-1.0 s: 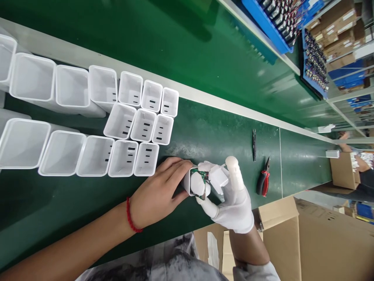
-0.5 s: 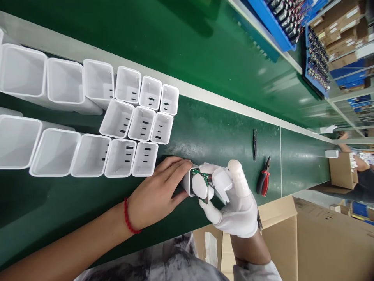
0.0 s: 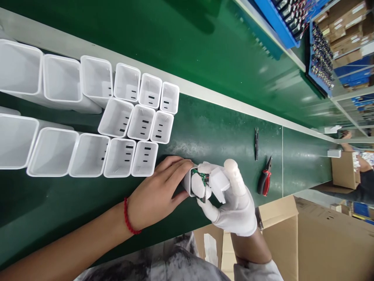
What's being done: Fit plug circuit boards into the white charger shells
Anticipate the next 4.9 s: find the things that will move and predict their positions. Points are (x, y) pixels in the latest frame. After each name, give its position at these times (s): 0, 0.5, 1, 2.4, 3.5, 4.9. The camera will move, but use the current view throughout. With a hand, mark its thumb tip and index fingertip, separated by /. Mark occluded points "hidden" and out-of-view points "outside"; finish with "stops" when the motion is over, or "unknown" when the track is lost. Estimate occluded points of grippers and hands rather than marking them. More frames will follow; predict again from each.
left hand: (184, 185)/(195, 166) (184, 185)/(195, 167) (184, 183)/(197, 167) (183, 186)/(196, 169) (191, 186)/(198, 170) (191, 190)/(200, 169)
right hand: (205, 194)/(234, 161) (203, 194)/(231, 164) (204, 196)/(225, 163) (204, 195)/(225, 162) (201, 200)/(206, 155) (195, 199)/(189, 189)

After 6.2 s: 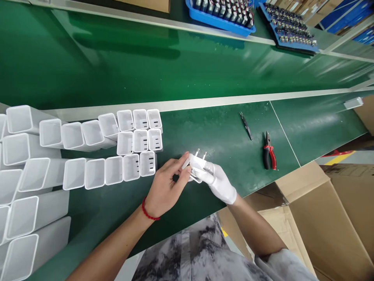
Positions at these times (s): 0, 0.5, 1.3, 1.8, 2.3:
white charger shell: (189, 169) (191, 168) (206, 160) (192, 91) (191, 79)
circuit board with white plug: (198, 165) (207, 159) (210, 138) (195, 72) (193, 61)
left hand: (189, 167)/(190, 153) (192, 171)/(189, 155) (188, 172)/(192, 162) (188, 176)/(195, 168) (188, 179)/(195, 172)
right hand: (195, 173)/(186, 161) (198, 173)/(197, 154) (213, 150)/(205, 142) (193, 85)/(194, 75) (192, 110)/(200, 91)

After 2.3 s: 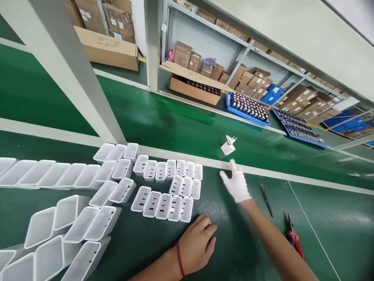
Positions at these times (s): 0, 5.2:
left hand: (212, 240)/(219, 234) outside/(256, 273)

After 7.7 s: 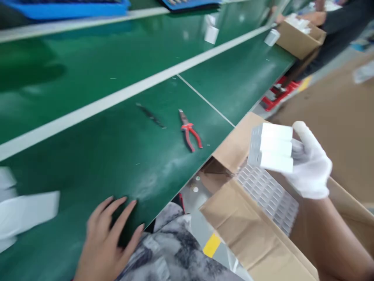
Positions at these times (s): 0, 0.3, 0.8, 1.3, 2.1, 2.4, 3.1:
pair of white charger shells: (272, 140) (54, 262) outside outside outside stops
white charger shell: (273, 161) outside (5, 275) (39, 238) (25, 232) (52, 245) (61, 241)
left hand: (136, 227)/(134, 206) outside outside outside (68, 246)/(33, 214) (76, 251)/(55, 220) (88, 237)/(58, 221)
right hand: (267, 158)/(292, 126) (72, 265)/outside (23, 280)/outside (65, 238)/(33, 215) (52, 231)/(8, 202) outside outside

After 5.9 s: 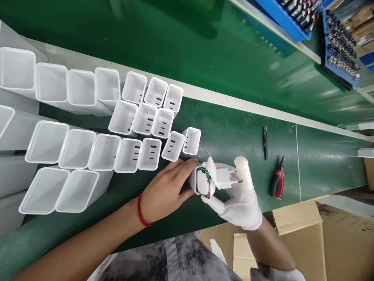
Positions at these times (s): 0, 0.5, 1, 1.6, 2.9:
white charger shell: (197, 180) (196, 183) (201, 181) (200, 184) (207, 189)
circuit board with white plug: (214, 177) (209, 185) (203, 217) (216, 193) (226, 193)
left hand: (190, 183)/(203, 165) (197, 185)/(201, 168) (196, 199)/(207, 167) (197, 196)/(207, 177) (203, 187)/(201, 165)
right hand: (205, 196)/(234, 154) (200, 199)/(201, 165) (205, 207)/(196, 160) (200, 205)/(194, 174) (203, 205)/(205, 171)

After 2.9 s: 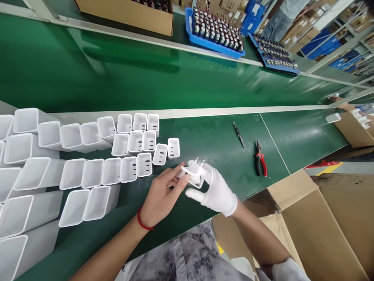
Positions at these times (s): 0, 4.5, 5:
white charger shell: (192, 177) hidden (258, 97)
circuit board with white plug: (196, 169) hidden (257, 89)
right hand: (190, 189)/(187, 165) (250, 214)/(256, 199) unknown

